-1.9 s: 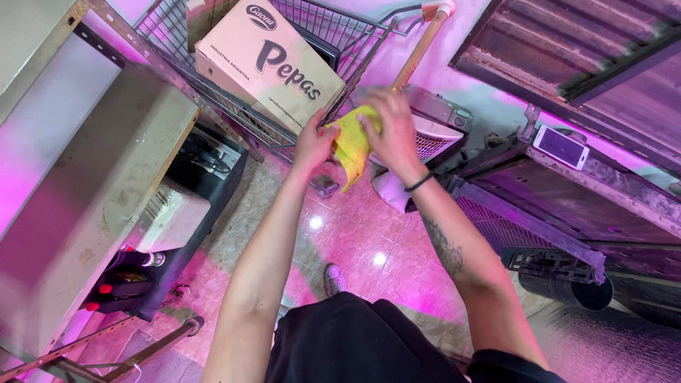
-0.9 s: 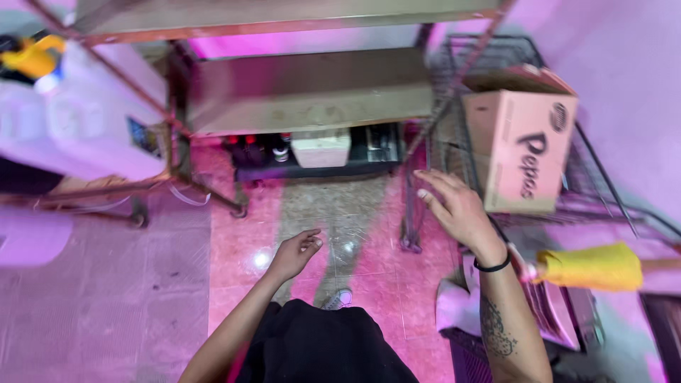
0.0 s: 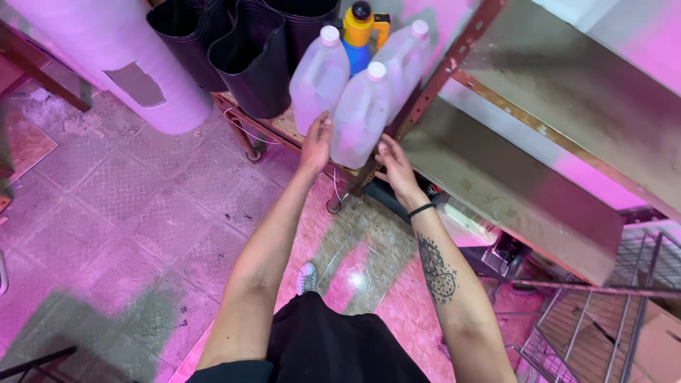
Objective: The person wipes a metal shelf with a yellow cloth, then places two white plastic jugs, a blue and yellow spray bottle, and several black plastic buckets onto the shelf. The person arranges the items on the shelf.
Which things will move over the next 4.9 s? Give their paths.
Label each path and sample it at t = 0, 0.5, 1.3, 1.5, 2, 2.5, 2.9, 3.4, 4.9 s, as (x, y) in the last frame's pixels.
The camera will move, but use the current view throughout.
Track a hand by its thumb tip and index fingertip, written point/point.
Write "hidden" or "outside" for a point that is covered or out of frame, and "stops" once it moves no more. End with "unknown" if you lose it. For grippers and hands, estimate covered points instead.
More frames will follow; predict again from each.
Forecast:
white plastic jug: (359, 117) (376, 116) (404, 198) (432, 204) (449, 160) (450, 127) (444, 123) stops
white plastic jug: (318, 81) (318, 81) (318, 81) (318, 81) (318, 81) (318, 81) (318, 81) (318, 81) (467, 206)
left hand: (329, 122)/(329, 116) (354, 125)/(351, 117) (377, 224)/(370, 201) (402, 225)/(397, 201) (425, 176)/(420, 155) (432, 134)/(426, 118) (380, 135)/(380, 124) (270, 82)/(275, 73) (432, 228)/(430, 202)
right hand: (385, 148)/(386, 140) (398, 138)/(400, 134) (422, 232)/(431, 214) (442, 237)/(453, 220) (452, 189)/(463, 181) (454, 151)/(464, 149) (415, 168)/(427, 164) (340, 124)/(351, 112) (468, 243)/(476, 229)

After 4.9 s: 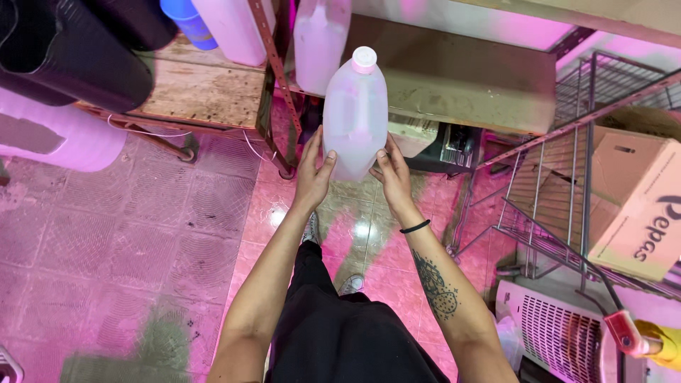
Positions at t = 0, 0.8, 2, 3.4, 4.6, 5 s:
white plastic jug: (355, 115) (389, 68) (384, 48) stops
white plastic jug: (236, 30) (236, 30) (236, 30) outside (429, 139) (480, 110)
left hand: (332, 154)/(321, 128) (372, 86)/(363, 66) (272, 112)/(269, 96) (190, 14)/(201, 14) (400, 169)/(395, 146) (448, 135)/(445, 116)
right hand: (379, 153)/(386, 135) (407, 94)/(414, 87) (328, 125)/(328, 107) (239, 23)/(259, 20) (450, 175)/(453, 161) (494, 148)/(498, 140)

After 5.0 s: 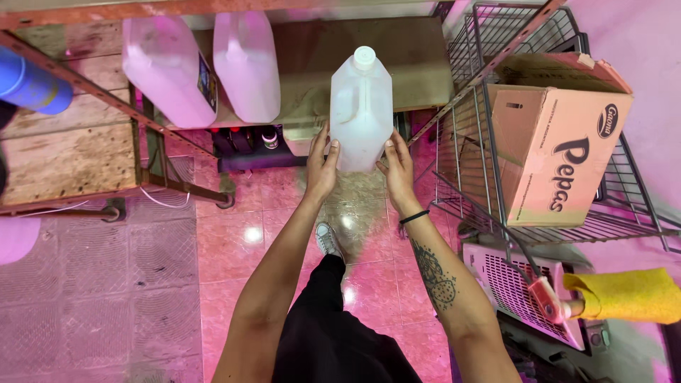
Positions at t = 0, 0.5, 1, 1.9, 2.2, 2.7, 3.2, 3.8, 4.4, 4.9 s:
white plastic jug: (361, 110) (359, 71) (348, 59) stops
blue and yellow spray bottle: (30, 83) (30, 83) (30, 83) (30, 83) (30, 83) (30, 83) (31, 62) (19, 92) (155, 171) (356, 155)
left hand: (336, 144)/(328, 124) (335, 85)/(329, 68) (327, 102)/(321, 87) (115, 238)/(110, 217) (30, 224)/(25, 205) outside outside (5, 120)/outside (142, 206)/(115, 192) (336, 187)/(321, 162)
right hand: (388, 144)/(393, 132) (384, 88)/(388, 80) (377, 107)/(385, 96) (230, 223)/(224, 203) (139, 194)/(135, 179) (41, 87)/(52, 82) (12, 54)/(29, 42) (5, 90)/(20, 69) (184, 187)/(185, 161) (374, 180)/(384, 159)

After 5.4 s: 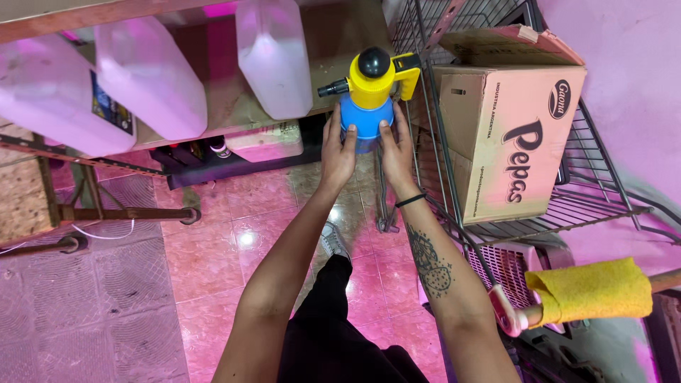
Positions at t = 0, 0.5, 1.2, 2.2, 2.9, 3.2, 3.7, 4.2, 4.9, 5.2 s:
blue and yellow spray bottle: (367, 100) (363, 49) stops
left hand: (351, 128)/(339, 108) (348, 70)/(335, 52) (341, 92)/(329, 74) (29, 321)/(23, 296) outside outside outside outside unknown
right hand: (385, 123)/(396, 106) (376, 69)/(387, 53) (366, 98)/(376, 81) (130, 271)/(125, 249) outside outside outside outside outside outside

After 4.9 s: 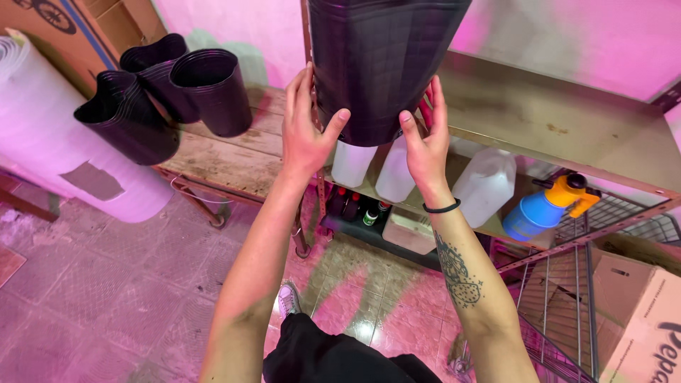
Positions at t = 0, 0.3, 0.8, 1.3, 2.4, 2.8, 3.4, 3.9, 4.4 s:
black plastic bucket stack with bent rim: (378, 66) (401, 63) (391, 41) (383, 41) stops
black plastic bucket stack with bent rim: (128, 119) (128, 119) (128, 119) (128, 119) (128, 119) (128, 119) (120, 120) (130, 88) (251, 70)
left hand: (342, 112)/(305, 68) (368, 105)/(344, 61) (363, 67)/(337, 33) (333, 110)/(308, 79) (127, 179)/(118, 173) (113, 158)/(109, 154) (114, 165)/(114, 164) (153, 143)/(107, 126) (240, 123)/(184, 83)
right hand: (401, 114)/(433, 81) (415, 113)/(451, 87) (396, 85)/(431, 64) (378, 118)/(396, 90) (195, 153)/(195, 146) (182, 137)/(185, 135) (162, 126)/(163, 119) (182, 112)/(181, 84) (298, 101)/(313, 57)

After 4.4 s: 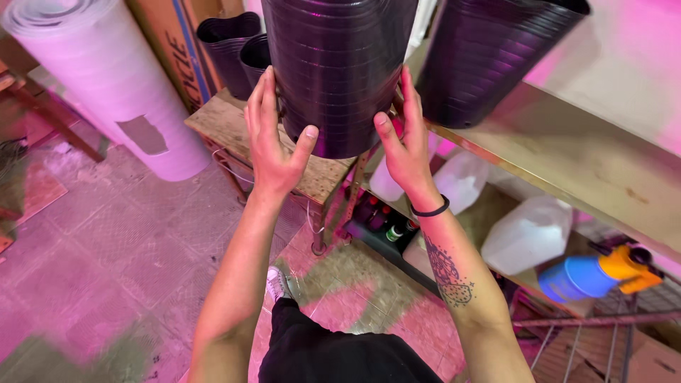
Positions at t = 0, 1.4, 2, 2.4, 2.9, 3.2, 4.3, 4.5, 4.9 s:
black plastic bucket stack with bent rim: (338, 74) (596, 117) (520, 141) stops
round black plastic bucket stack: (255, 60) (255, 60) (255, 60) (255, 60) (255, 60) (255, 60) (279, 70) (283, 66) (318, 87)
left hand: (315, 127)/(270, 75) (540, 157)/(534, 109) (491, 163)/(487, 122) (360, 174)/(354, 146) (258, 156)/(253, 142) (246, 127)/(242, 119) (258, 101)/(255, 94) (270, 106)/(258, 92) (298, 135)/(270, 109)
right hand: (377, 116)/(405, 73) (582, 180)/(628, 163) (538, 195)/(567, 174) (417, 190)/(414, 173) (335, 144)/(329, 139) (318, 112)/(314, 112) (318, 101)/(321, 101) (316, 98)/(323, 91) (351, 131)/(365, 112)

